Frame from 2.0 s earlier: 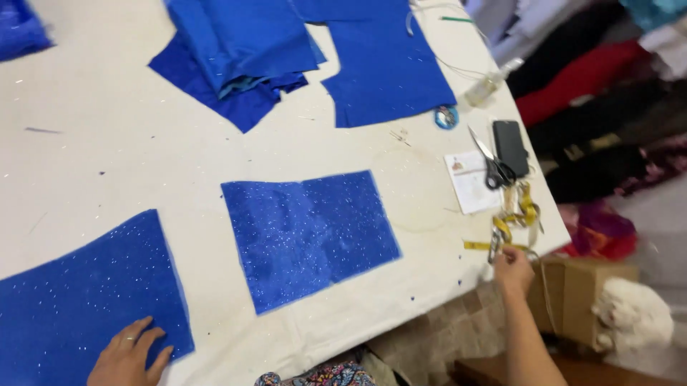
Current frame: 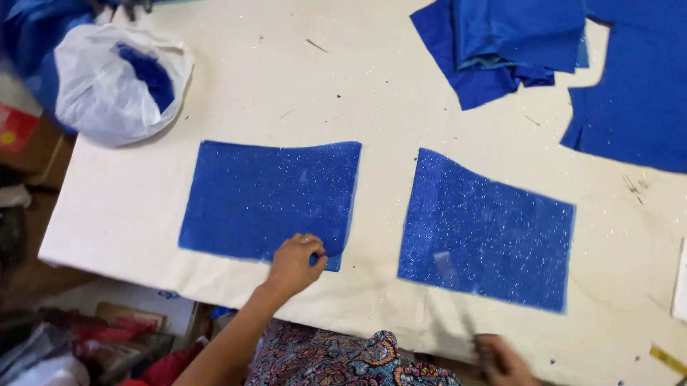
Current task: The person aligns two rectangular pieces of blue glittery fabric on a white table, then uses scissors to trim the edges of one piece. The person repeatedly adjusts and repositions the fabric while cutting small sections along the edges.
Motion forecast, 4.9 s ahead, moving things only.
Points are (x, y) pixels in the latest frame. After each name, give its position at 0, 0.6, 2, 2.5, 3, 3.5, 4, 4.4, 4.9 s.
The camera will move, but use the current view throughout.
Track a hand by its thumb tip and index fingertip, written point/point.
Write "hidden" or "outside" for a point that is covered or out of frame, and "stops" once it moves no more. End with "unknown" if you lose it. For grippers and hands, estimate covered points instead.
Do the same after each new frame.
black-handled scissors: (468, 325) (347, 328) (316, 306) (320, 304) (317, 295) (319, 289) (320, 284) (320, 278) (322, 271)
left hand: (325, 258)/(324, 253) (328, 270)/(332, 255) (324, 268)/(337, 252) (326, 269)/(338, 252) (327, 269)/(338, 247) (327, 269)/(335, 242) stops
right hand: (488, 356)/(481, 338) (359, 369)/(352, 364) (318, 339)/(324, 354) (321, 339)/(329, 355) (317, 327)/(321, 345) (317, 316)/(323, 333) (318, 311)/(320, 329) (316, 305)/(320, 322) (317, 297)/(318, 311)

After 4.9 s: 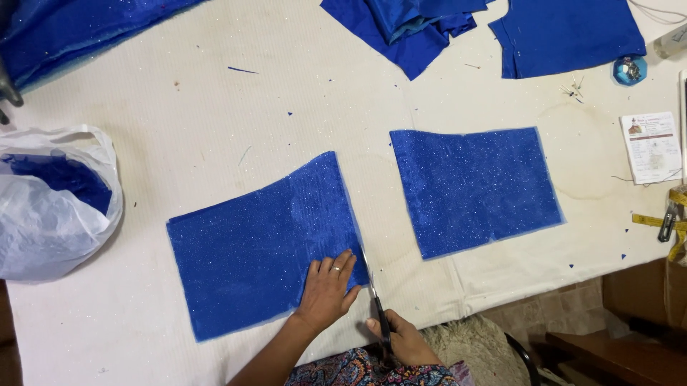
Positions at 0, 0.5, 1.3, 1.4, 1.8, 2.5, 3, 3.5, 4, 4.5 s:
black-handled scissors: (377, 298) (374, 291) (372, 280) (372, 279) (371, 272) (366, 262) (364, 254) (364, 249) (364, 247) (362, 240)
left hand: (362, 286)/(354, 255) (361, 286)/(353, 255) (360, 286)/(352, 255) (360, 286)/(352, 255) (359, 287)/(351, 256) (357, 286)/(351, 257) (357, 287)/(351, 257) (353, 280)/(349, 254) (328, 229)/(303, 188) (327, 229)/(302, 189)
right hand: (368, 318)/(373, 329) (366, 310)/(371, 322) (363, 296)/(364, 305) (362, 296)/(364, 307) (361, 286)/(363, 300) (355, 274)/(367, 291) (352, 266)/(367, 283) (351, 261)/(361, 277) (352, 260)/(364, 275) (349, 251)/(361, 268)

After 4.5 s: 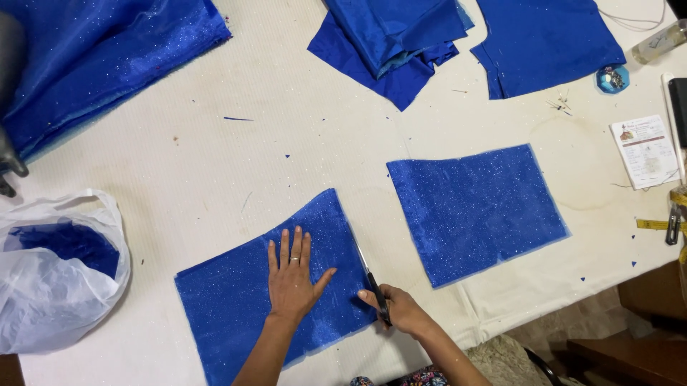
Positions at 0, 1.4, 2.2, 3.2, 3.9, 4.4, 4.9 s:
black-handled scissors: (370, 278) (360, 252) (358, 246) (356, 242) (355, 238) (388, 212) (383, 206)
right hand: (359, 291)/(372, 306) (347, 267)/(362, 280) (345, 262)/(360, 275) (341, 257)/(357, 269) (341, 254)/(355, 265) (391, 243)/(398, 234) (373, 252)/(377, 250)

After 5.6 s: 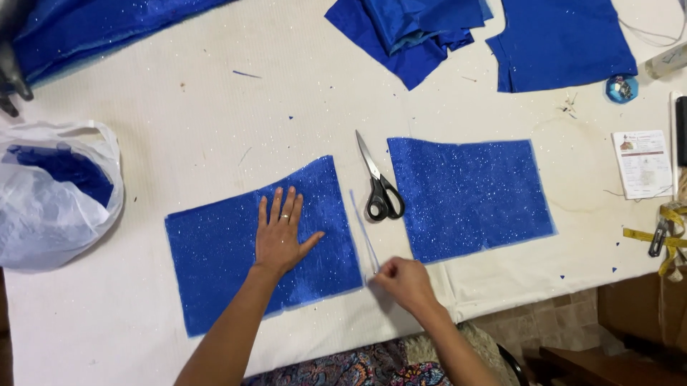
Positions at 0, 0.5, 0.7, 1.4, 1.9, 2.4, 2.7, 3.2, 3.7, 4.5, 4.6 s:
left hand: (325, 233)/(300, 197) (324, 233)/(301, 192) (323, 234)/(301, 193) (331, 245)/(319, 212) (359, 304)/(358, 276) (349, 288)/(350, 279) (347, 294)/(355, 279) (352, 304)/(359, 282) (306, 336)/(305, 304) (202, 338)/(180, 340) (206, 333)/(187, 338)

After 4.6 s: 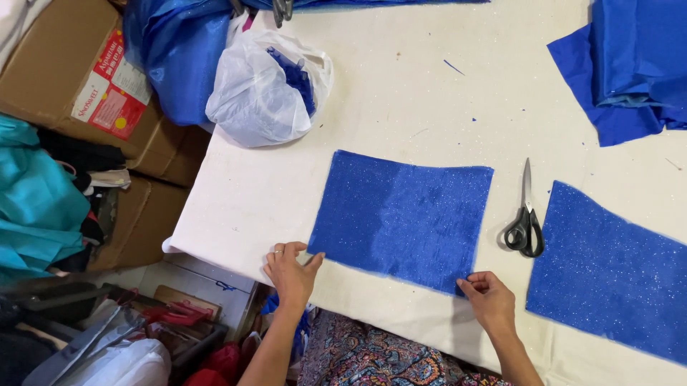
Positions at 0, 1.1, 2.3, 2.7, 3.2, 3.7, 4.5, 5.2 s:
left hand: (323, 255)/(306, 250) (319, 249)/(310, 250) (323, 241)/(316, 238) (323, 239)/(315, 238) (326, 234)/(323, 235) (323, 239)/(316, 237) (320, 230)/(316, 225) (325, 229)/(319, 229)
right hand: (459, 280)/(467, 283) (482, 281)/(474, 281) (487, 268)/(471, 286) (471, 291)/(451, 313) (412, 312)/(403, 289) (455, 304)/(447, 289) (461, 266)/(462, 271) (464, 265)/(465, 270)

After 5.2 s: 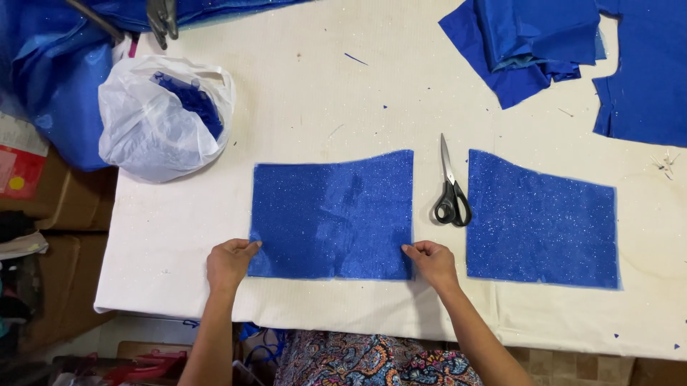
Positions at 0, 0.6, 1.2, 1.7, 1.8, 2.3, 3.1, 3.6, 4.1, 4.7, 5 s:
left hand: (258, 249)/(253, 250) (257, 247)/(254, 248) (256, 241)/(252, 236) (257, 191)/(253, 180) (259, 188)/(254, 177) (261, 182)/(255, 180) stops
right hand: (405, 250)/(408, 254) (405, 250)/(408, 255) (405, 250)/(410, 255) (404, 249)/(408, 254) (404, 248)/(408, 254) (404, 248)/(408, 253) (405, 248)/(408, 254) (405, 247)/(409, 253) (407, 247)/(410, 252) (376, 198)/(373, 174) (394, 193)/(394, 171)

